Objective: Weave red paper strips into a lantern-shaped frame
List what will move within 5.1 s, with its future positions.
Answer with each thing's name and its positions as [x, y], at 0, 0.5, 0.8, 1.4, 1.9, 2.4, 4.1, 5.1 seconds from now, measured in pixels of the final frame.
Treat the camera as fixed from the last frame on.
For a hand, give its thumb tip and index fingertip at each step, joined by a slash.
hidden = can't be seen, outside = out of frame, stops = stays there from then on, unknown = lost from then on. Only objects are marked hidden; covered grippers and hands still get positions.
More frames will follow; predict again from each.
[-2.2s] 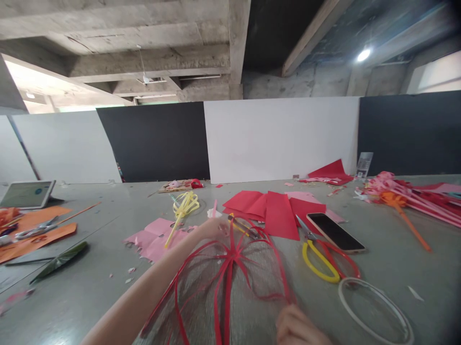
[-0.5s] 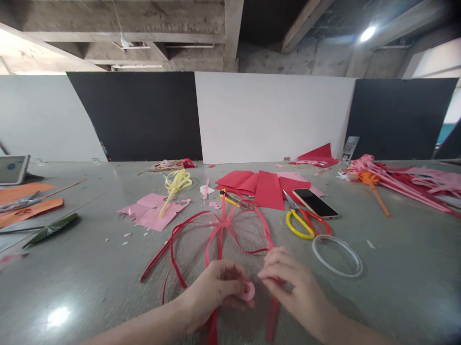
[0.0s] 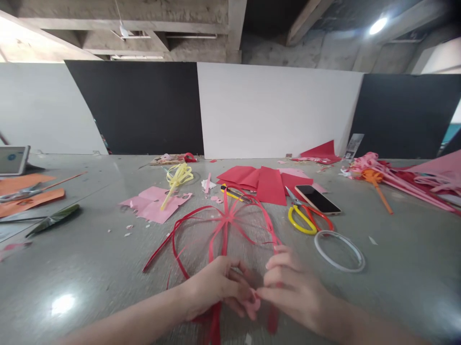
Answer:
red paper strip lantern frame: [223, 230] [223, 230] [223, 230] [223, 230] [223, 230] [223, 230] [226, 225] [226, 218]
small pink paper ring: [254, 302] [254, 308] [254, 309] [252, 294] [245, 249] [248, 291] [230, 165] [230, 148]
left hand: [254, 300]/[254, 283] [254, 303]/[255, 289] [253, 304]/[255, 291] [254, 295]/[256, 289] [245, 249]/[247, 247] [251, 292]/[254, 285] [233, 160]/[233, 164] [231, 143]/[234, 146]
right hand: [269, 292]/[258, 297] [269, 299]/[255, 303] [269, 302]/[253, 304] [277, 273]/[268, 281] [283, 285]/[278, 300] [285, 292]/[273, 300] [253, 331]/[240, 325] [252, 244]/[243, 224]

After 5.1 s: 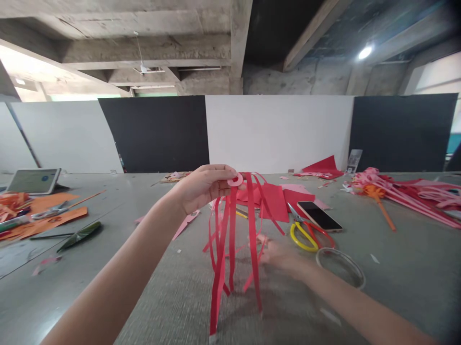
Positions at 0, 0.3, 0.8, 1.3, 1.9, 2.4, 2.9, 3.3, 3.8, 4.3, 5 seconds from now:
red paper strip lantern frame: [233, 235] [235, 227] [227, 209] [227, 230] [223, 215] [228, 210] [228, 210] [228, 208] [225, 211] [226, 211] [223, 213]
small pink paper ring: [236, 179] [235, 175] [222, 168] [237, 191] [268, 205] [260, 251] [253, 298] [236, 295] [229, 289] [230, 283] [229, 282]
left hand: [236, 175]/[239, 178] [236, 169]/[238, 174] [224, 163]/[224, 167] [242, 183]/[241, 188] [226, 169]/[226, 174] [229, 161]/[230, 165] [229, 161]/[230, 165] [226, 159]/[226, 163] [227, 163]/[230, 166] [229, 167]/[233, 171] [228, 168]/[233, 173]
right hand: [257, 260]/[249, 241] [243, 255]/[235, 251] [266, 247]/[261, 243] [241, 186]/[241, 199] [272, 204]/[272, 212] unknown

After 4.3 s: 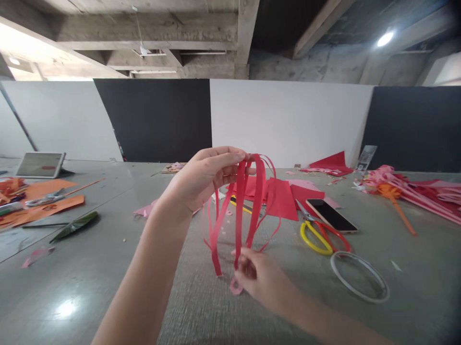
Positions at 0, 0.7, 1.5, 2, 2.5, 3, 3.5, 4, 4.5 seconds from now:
red paper strip lantern frame: [242, 211] [240, 212] [245, 219] [248, 224] [248, 226] [249, 227] [249, 228] [247, 232] [242, 237]
small pink paper ring: [236, 287] [235, 285] [236, 287] [235, 287] [235, 286] [235, 287] [235, 286] [234, 286] [226, 301]
left hand: [245, 155]/[250, 161] [246, 156]/[251, 163] [247, 162]/[253, 167] [253, 166]/[260, 172] [255, 168]/[260, 175] [257, 170]/[262, 177] [256, 170]/[262, 177] [256, 174]/[263, 179] [254, 176]/[261, 183]
right hand: [241, 272]/[232, 263] [233, 279]/[230, 276] [242, 289]/[239, 291] [248, 290]/[238, 294] [245, 292]/[234, 292] [245, 296]/[233, 294] [247, 297]/[232, 294] [258, 305]/[236, 293] [260, 285]/[241, 279]

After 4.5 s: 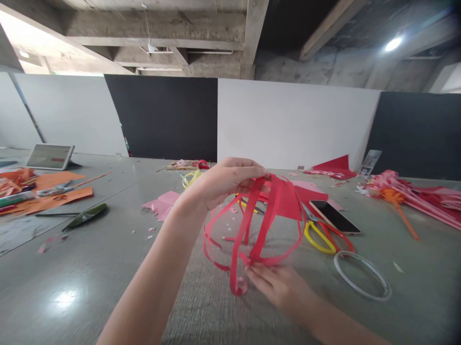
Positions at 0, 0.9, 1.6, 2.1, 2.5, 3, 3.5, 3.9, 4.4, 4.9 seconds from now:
red paper strip lantern frame: [252, 231] [254, 232] [256, 232] [255, 243] stops
small pink paper ring: [241, 286] [249, 288] [245, 290] [245, 293] [247, 293] [247, 290] [247, 289] [247, 289] [242, 289] [242, 289]
left hand: [269, 172]/[275, 179] [264, 186]/[265, 183] [266, 191]/[273, 193] [278, 200]/[277, 200] [280, 200]/[279, 200] [283, 197]/[277, 200] [277, 198]/[280, 202] [277, 198]/[278, 201] [276, 201]/[273, 204] [277, 202]/[280, 207]
right hand: [266, 278]/[247, 273] [278, 244]/[273, 246] [287, 200]/[283, 203] [286, 199]/[280, 201] [287, 198]/[281, 197] [287, 199]/[278, 196] [286, 198]/[279, 198] [286, 198]/[279, 197] [280, 205]/[276, 203] [284, 204]/[280, 205]

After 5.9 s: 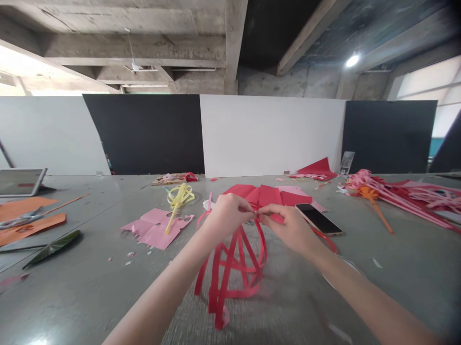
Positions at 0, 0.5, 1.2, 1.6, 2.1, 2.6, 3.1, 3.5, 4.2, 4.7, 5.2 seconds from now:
left hand: [252, 214]/[256, 216] [249, 218]/[254, 228] [246, 222]/[239, 224] [246, 223]/[240, 226] [252, 218]/[255, 226] [256, 215]/[258, 220] [257, 215]/[254, 219] [257, 214]/[259, 220] stops
right hand: [263, 215]/[254, 213] [262, 219]/[254, 220] [262, 220]/[254, 225] [263, 220]/[254, 223] [264, 217]/[256, 221] [262, 218]/[254, 219] [265, 212]/[260, 214] stops

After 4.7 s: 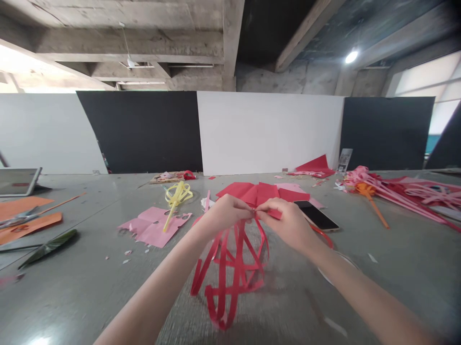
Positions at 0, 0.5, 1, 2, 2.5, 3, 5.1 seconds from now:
red paper strip lantern frame: [230, 265] [230, 266] [234, 267] [232, 254] [228, 244] [223, 242] [219, 272]
left hand: [252, 215]/[256, 221] [254, 214]/[255, 220] [263, 228]/[264, 230] [247, 204]/[258, 200] [231, 189]/[236, 182] [224, 188]/[231, 180] [219, 316]/[225, 317]
right hand: [261, 212]/[256, 215] [261, 212]/[256, 215] [278, 194]/[276, 198] [291, 185]/[287, 183] [245, 301]/[237, 311] [236, 304]/[233, 298] [280, 301]/[281, 304]

